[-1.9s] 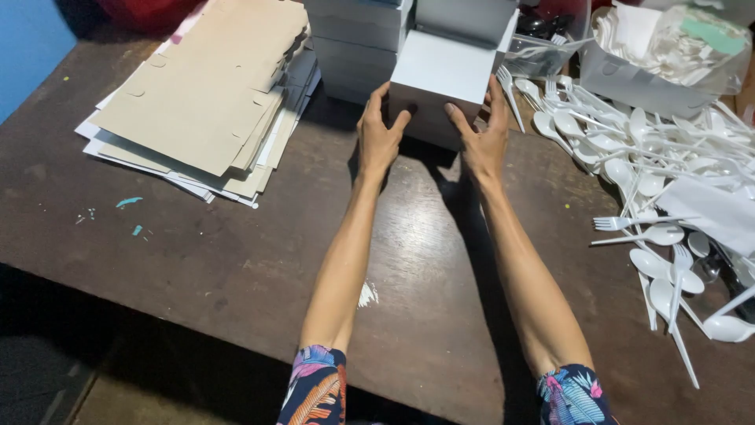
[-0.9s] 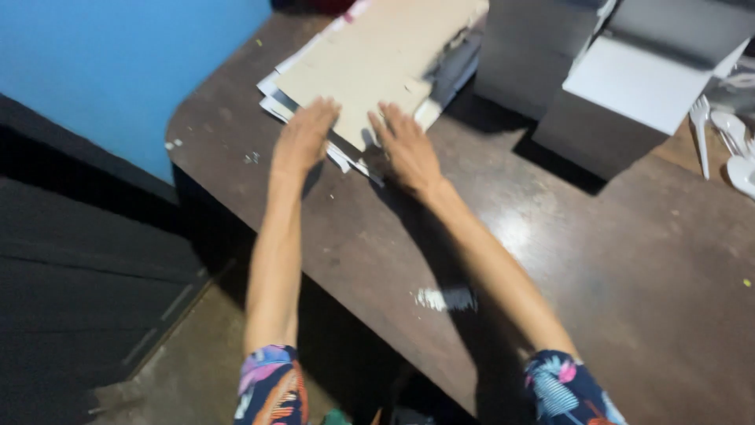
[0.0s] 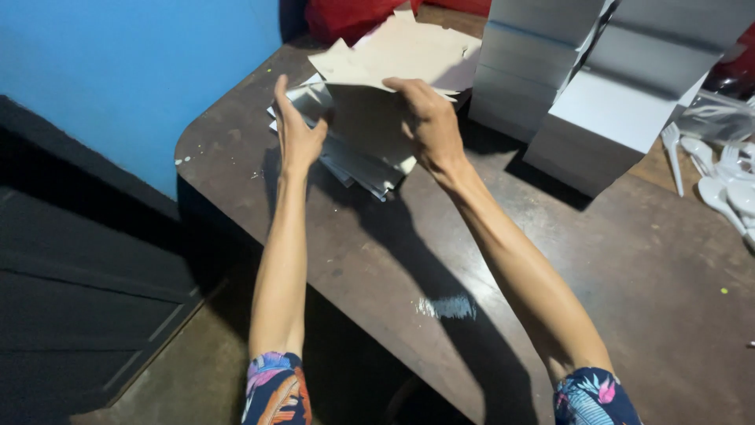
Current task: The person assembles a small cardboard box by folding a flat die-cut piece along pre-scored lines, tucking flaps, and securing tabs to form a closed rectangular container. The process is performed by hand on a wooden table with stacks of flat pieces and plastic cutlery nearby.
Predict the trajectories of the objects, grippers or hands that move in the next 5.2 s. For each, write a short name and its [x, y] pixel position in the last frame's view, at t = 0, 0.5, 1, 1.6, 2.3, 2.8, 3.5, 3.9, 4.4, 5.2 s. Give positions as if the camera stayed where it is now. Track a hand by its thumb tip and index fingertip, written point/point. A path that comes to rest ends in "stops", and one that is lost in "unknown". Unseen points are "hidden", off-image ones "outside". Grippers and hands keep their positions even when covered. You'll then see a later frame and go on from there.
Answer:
beige and white die-cut cardboard box blank: [395, 71] [381, 98] [379, 114] [353, 98] [417, 271] [510, 338] [624, 372] [655, 367] [662, 368] [646, 359]
left hand: [322, 117]/[281, 76] [318, 150]/[301, 122] [310, 149]/[298, 140] [338, 141]/[297, 134] [370, 167]/[355, 143] [351, 153]/[335, 125] outside/[560, 410] [554, 391]/[586, 371] outside outside/[527, 377]
right hand: [422, 126]/[387, 83] [417, 128]/[402, 108] [406, 194]/[380, 166] [372, 193]/[360, 138] [562, 345]/[509, 301] outside outside outside outside/[601, 422] outside

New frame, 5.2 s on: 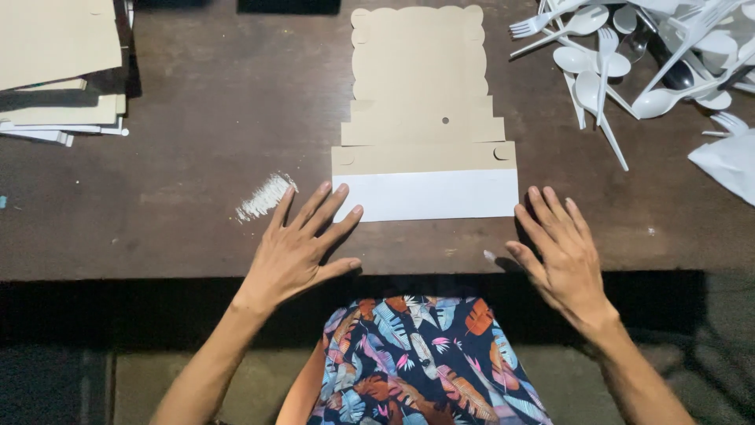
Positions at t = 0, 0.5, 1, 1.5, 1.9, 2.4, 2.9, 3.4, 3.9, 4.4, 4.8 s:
beige and white die-cut cardboard box blank: [422, 128] [422, 127] [424, 127] [427, 125] [426, 127] [435, 147] [432, 142] stops
left hand: [359, 265]/[362, 211] [360, 269]/[363, 212] [485, 295]/[486, 205] [350, 241]/[342, 197] [358, 227]/[361, 201] [357, 156]/[321, 90] [385, 168]/[391, 130] [398, 203]/[395, 131] [405, 204]/[403, 140] [420, 265]/[429, 206] [365, 262]/[370, 209]
right hand: [511, 247]/[516, 206] [456, 275]/[455, 216] [494, 259]/[493, 212] [500, 245]/[502, 209] [511, 227]/[519, 204] [547, 159]/[572, 138] [500, 115]/[522, 84] [409, 256]/[399, 201] [496, 255]/[492, 203] [496, 252]/[493, 201] [478, 251]/[487, 200]

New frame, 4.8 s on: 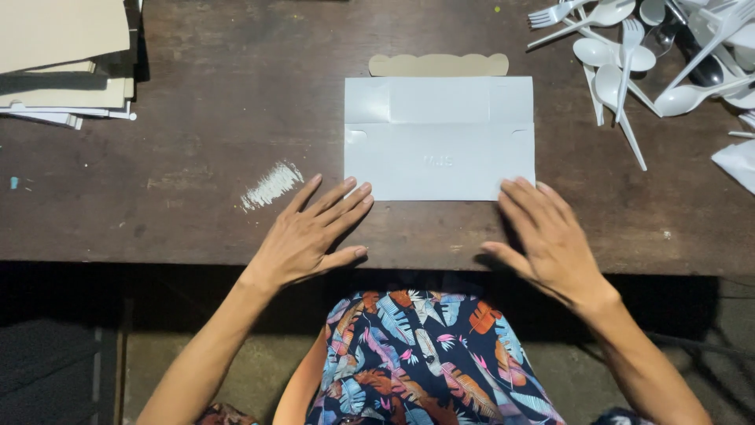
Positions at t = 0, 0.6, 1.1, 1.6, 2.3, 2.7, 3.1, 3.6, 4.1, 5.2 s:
beige and white die-cut cardboard box blank: [439, 133] [438, 131] [444, 130] [442, 136] [443, 173] [454, 149] [463, 134] [456, 216] [449, 184] [454, 174]
left hand: [368, 254]/[376, 201] [365, 246]/[372, 194] [394, 206]/[398, 71] [382, 185]/[408, 104] [401, 284]/[405, 226] [400, 251]/[396, 222] [401, 234]/[411, 219] [354, 235]/[356, 207] [444, 207]/[426, 136] [483, 213]/[467, 121]
right hand: [484, 247]/[496, 195] [513, 260]/[521, 195] [484, 178]/[505, 79] [506, 152]/[503, 98] [461, 112]/[471, 34] [463, 42]/[468, 28] [531, 57]/[537, 43] [488, 298]/[474, 274] [424, 184]/[437, 122] [486, 163]/[514, 109]

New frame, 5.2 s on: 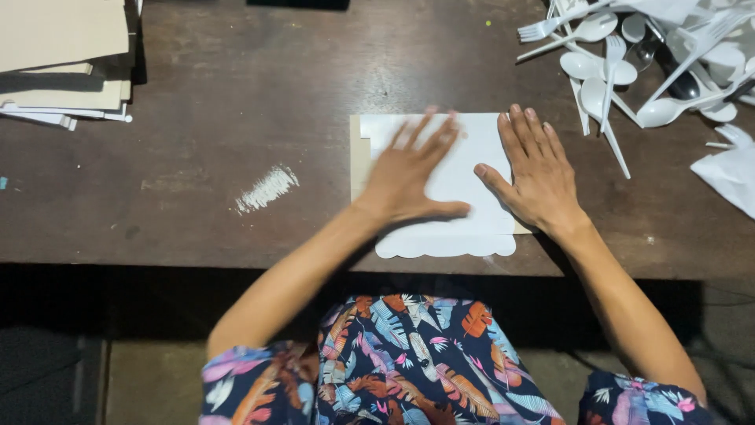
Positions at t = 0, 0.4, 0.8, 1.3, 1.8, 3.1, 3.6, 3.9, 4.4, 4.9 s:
beige and white die-cut cardboard box blank: [446, 179] [444, 181] [451, 184] [445, 181] [443, 177] [448, 143] [442, 186] [439, 184] [436, 184] [441, 186]
left hand: [473, 218]/[459, 128] [407, 217]/[386, 119] [406, 225]/[387, 120] [407, 226]/[388, 122] [413, 256]/[433, 182] [443, 136]/[436, 91] [440, 176]/[437, 123] [432, 175]/[420, 109] [427, 174]/[411, 103] [464, 177]/[416, 104]
right hand: [476, 170]/[504, 118] [475, 169]/[501, 120] [377, 173]/[385, 123] [497, 165]/[520, 118] [517, 156]/[514, 123] [463, 104]/[479, 53] [455, 157]/[479, 118] [418, 147]/[428, 105] [373, 146]/[388, 98] [475, 142]/[499, 101]

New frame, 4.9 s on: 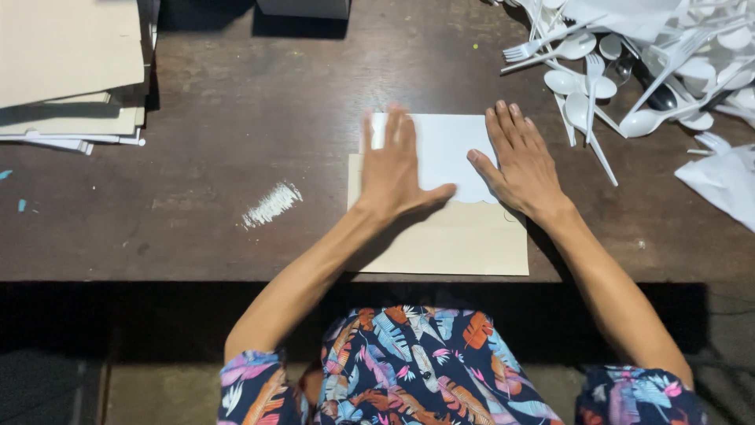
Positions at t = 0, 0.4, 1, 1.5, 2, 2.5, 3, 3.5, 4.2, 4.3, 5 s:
beige and white die-cut cardboard box blank: [439, 196] [440, 195] [438, 195] [437, 198] [435, 200] [434, 179] [437, 181] [436, 180] [434, 191] [433, 188] [432, 183]
left hand: [460, 187]/[413, 119] [484, 188]/[464, 121] [409, 195]/[387, 119] [409, 202]/[387, 120] [410, 205]/[398, 132] [416, 68]/[385, 54] [453, 111]/[446, 78] [410, 120]/[395, 71] [425, 123]/[384, 67] [426, 124]/[372, 70] [406, 101]/[386, 62]
right hand: [469, 153]/[490, 115] [473, 153]/[492, 112] [402, 156]/[409, 110] [463, 194]/[479, 123] [464, 202]/[469, 139] [479, 76]/[498, 59] [463, 80]/[469, 72] [380, 90]/[398, 71] [458, 109]/[493, 70] [457, 100]/[469, 56] [410, 86]/[427, 56]

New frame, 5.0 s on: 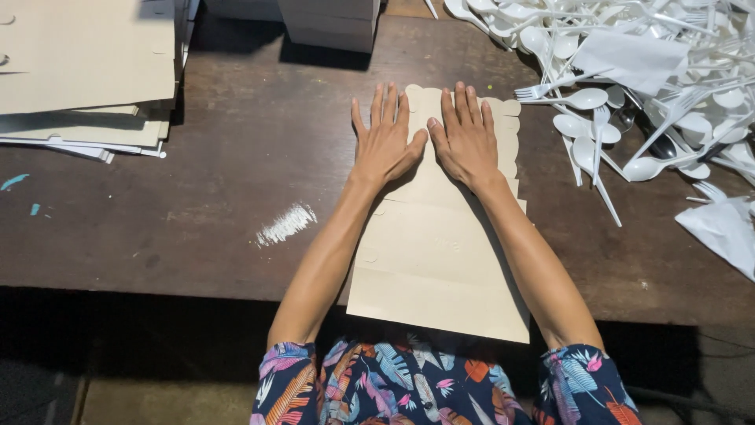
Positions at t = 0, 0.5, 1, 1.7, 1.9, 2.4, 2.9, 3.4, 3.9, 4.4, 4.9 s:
left hand: [424, 133]/[406, 97] [429, 140]/[428, 89] [481, 168]/[440, 86] [426, 120]/[415, 86] [424, 155]/[410, 95] [426, 88]/[404, 75] [423, 160]/[403, 96] [426, 109]/[397, 78] [418, 170]/[402, 141] [518, 154]/[487, 92] [510, 138]/[483, 83]
right hand: [428, 120]/[444, 93] [430, 119]/[443, 92] [434, 119]/[435, 86] [435, 118]/[434, 94] [435, 118]/[434, 94] [438, 118]/[437, 95] [437, 118]/[435, 94] [436, 118]/[434, 93] [437, 117]/[435, 92] [511, 93]/[516, 95] [505, 85]/[513, 91]

